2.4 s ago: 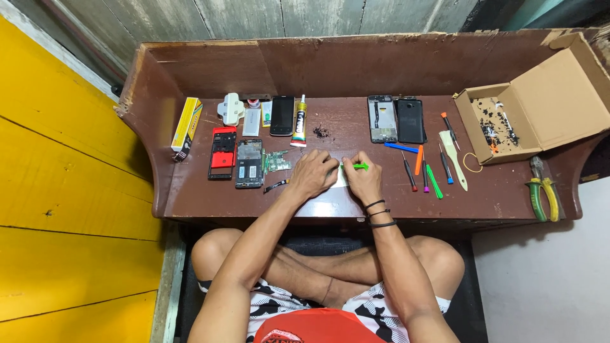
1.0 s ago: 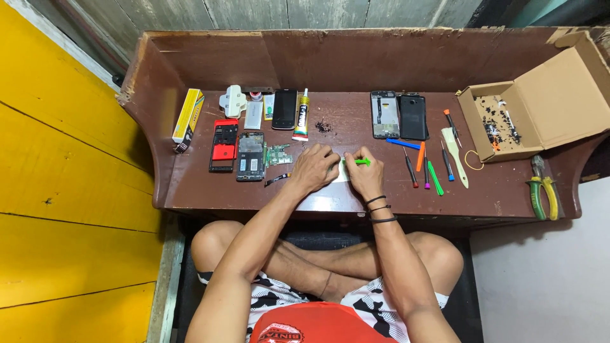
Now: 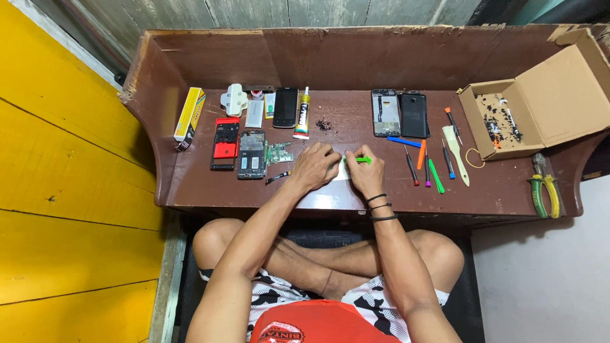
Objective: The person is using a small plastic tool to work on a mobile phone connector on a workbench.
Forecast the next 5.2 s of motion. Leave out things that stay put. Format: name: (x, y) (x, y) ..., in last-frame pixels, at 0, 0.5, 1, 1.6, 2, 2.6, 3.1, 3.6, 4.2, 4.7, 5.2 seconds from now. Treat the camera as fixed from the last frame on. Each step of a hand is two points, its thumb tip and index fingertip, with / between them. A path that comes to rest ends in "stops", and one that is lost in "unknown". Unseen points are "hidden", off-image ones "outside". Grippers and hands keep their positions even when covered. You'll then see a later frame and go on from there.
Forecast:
right hand: (348, 153)/(353, 160) (348, 152)/(354, 159) (353, 155)/(356, 157) (355, 155)/(356, 157) (356, 156)/(355, 153) (353, 164)/(356, 164) stops

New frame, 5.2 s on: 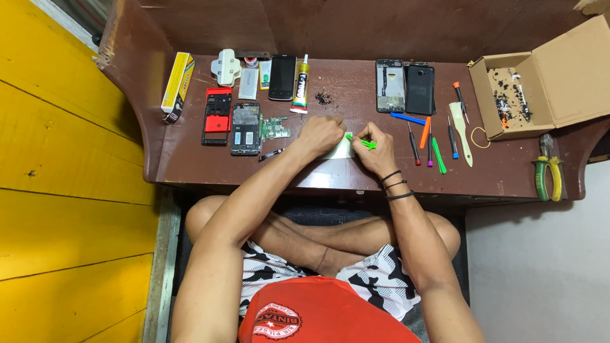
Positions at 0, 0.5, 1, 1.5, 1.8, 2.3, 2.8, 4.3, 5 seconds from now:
green plastic pry tool: (362, 141) (364, 141) (363, 125) (404, 129) (411, 132) stops
green plastic tweezers: (438, 155) (438, 155) (438, 155) (438, 155) (438, 155) (436, 140) (444, 146) (438, 135) (408, 149)
left hand: (336, 131)/(336, 133) (334, 133)/(332, 132) (324, 138)/(321, 138) (329, 139)/(326, 137) (327, 138)/(328, 134) (327, 137)/(325, 135) (330, 138)/(324, 138) (325, 138)/(320, 136) (324, 138)/(320, 136)
right hand: (353, 140)/(357, 140) (353, 140)/(357, 140) (355, 138)/(360, 124) (406, 140)/(407, 135) (437, 145)/(445, 142) (432, 144)/(441, 146) (435, 145)/(445, 144) (427, 137)/(428, 133) (394, 147)/(398, 150)

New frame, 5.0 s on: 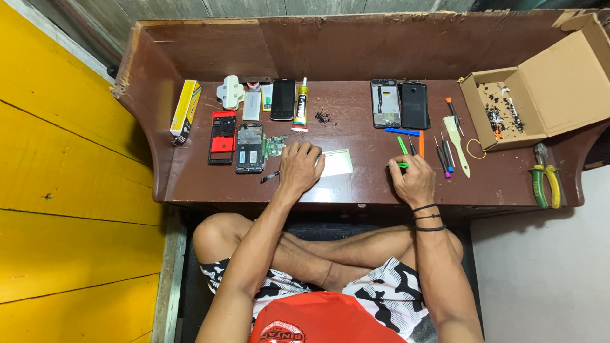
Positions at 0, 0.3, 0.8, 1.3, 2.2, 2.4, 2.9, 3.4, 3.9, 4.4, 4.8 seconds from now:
green plastic tweezers: (400, 165) (398, 162) (398, 163) (400, 162) (403, 160) (402, 161) (405, 161) (405, 162) (385, 156) (358, 149) (353, 146)
left hand: (323, 156)/(319, 154) (324, 155)/(319, 153) (331, 162)/(326, 153) (330, 164)/(327, 151) (330, 162)/(327, 151) (334, 169)/(327, 152) stops
right hand: (392, 162)/(395, 165) (393, 159)/(395, 159) (394, 160)/(394, 158) (395, 158)/(396, 157) (396, 157)/(398, 157) (395, 157)/(397, 157) (397, 155)/(401, 157) (398, 155)/(401, 155) (379, 152)/(379, 152) (357, 142)/(359, 152) (355, 137)/(355, 149)

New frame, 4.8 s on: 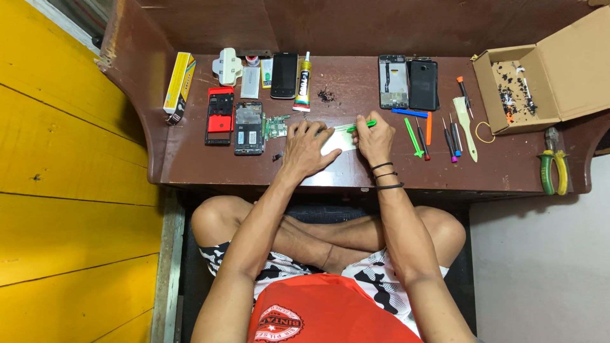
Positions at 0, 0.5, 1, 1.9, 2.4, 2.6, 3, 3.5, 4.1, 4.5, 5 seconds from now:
left hand: (339, 150)/(332, 132) (338, 151)/(332, 133) (338, 151)/(333, 133) (338, 150)/(333, 133) (337, 150)/(333, 132) (337, 150)/(333, 132) (336, 149)/(332, 132) (337, 150)/(342, 136) (336, 148)/(336, 133) (336, 146)/(336, 130) (323, 132)/(315, 136)

